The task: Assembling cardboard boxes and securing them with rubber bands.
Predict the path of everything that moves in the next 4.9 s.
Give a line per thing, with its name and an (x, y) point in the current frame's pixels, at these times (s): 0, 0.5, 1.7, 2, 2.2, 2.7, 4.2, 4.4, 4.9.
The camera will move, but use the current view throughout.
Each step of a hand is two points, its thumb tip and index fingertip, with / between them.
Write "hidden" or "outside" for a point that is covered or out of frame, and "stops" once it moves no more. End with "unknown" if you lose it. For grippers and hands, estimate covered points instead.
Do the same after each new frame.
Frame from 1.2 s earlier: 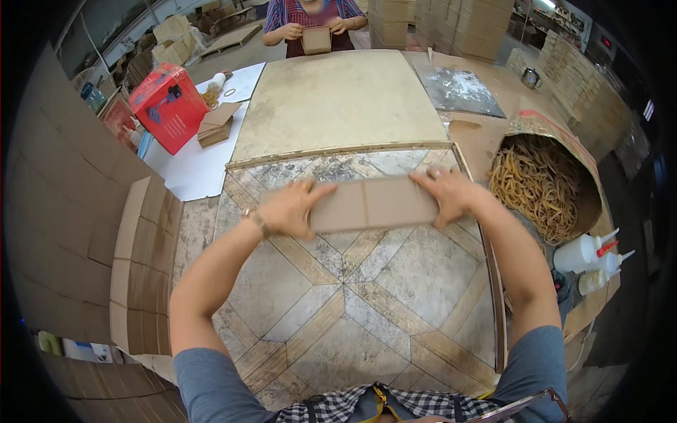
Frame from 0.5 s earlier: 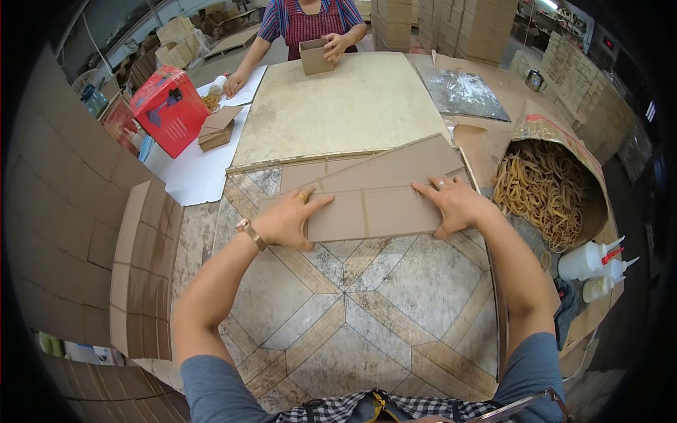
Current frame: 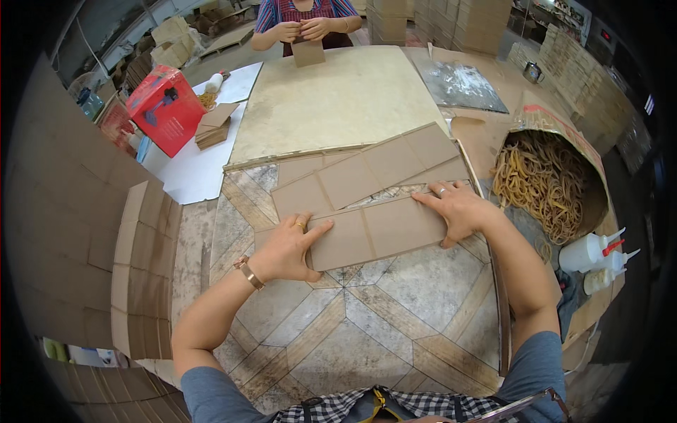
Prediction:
creased brown cardboard strip: (370, 233) (360, 194) (372, 240) (379, 280) (380, 280) (380, 341) (376, 365) (375, 364) (376, 340)
creased brown cardboard strip: (368, 171) (368, 171) (368, 171) (368, 171) (368, 171) (368, 171) (374, 148) (377, 148) (256, 160)
left hand: (316, 273)/(332, 221) (300, 230)/(318, 183) (316, 278)/(331, 229) (320, 323)/(337, 275) (327, 324)/(339, 278) (324, 382)/(341, 349) (333, 180)/(317, 136) (329, 169)/(316, 134) (195, 151)/(190, 142)
right hand: (449, 243)/(419, 192) (433, 224)/(409, 168) (449, 262)/(426, 206) (456, 304)/(437, 248) (452, 310)/(439, 256) (446, 382)/(447, 335) (401, 378)/(394, 346) (391, 400)/(384, 369) (398, 378)/(392, 342)

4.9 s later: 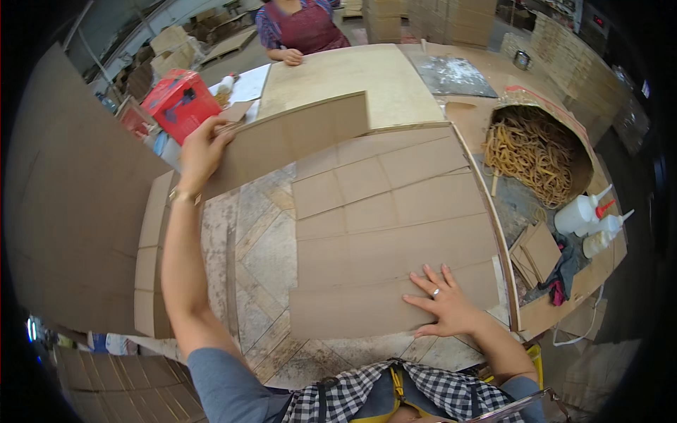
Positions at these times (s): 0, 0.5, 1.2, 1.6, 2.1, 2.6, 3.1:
creased brown cardboard strip: (391, 307) (387, 301) (387, 301) (390, 299) (385, 282) (392, 298) (405, 334)
creased brown cardboard strip: (280, 141) (165, 252) (155, 225) (148, 246) stops
creased brown cardboard strip: (381, 176) (374, 175) (368, 175) (372, 173) (371, 189) (386, 187) (386, 187)
creased brown cardboard strip: (394, 255) (394, 255) (394, 255) (394, 255) (394, 255) (387, 261) (404, 282)
left hand: (226, 135)/(220, 128) (127, 283)/(129, 284) (136, 274)/(130, 267) (343, 335)/(342, 303) (352, 314)/(350, 279) (291, 219)/(266, 189) (300, 232)/(292, 216)
right hand: (416, 334)/(407, 299) (401, 184)/(405, 161) (395, 191)/(388, 147) (395, 192)/(391, 147) (385, 206)/(377, 160) (400, 281)/(381, 231) (411, 378)/(404, 354)

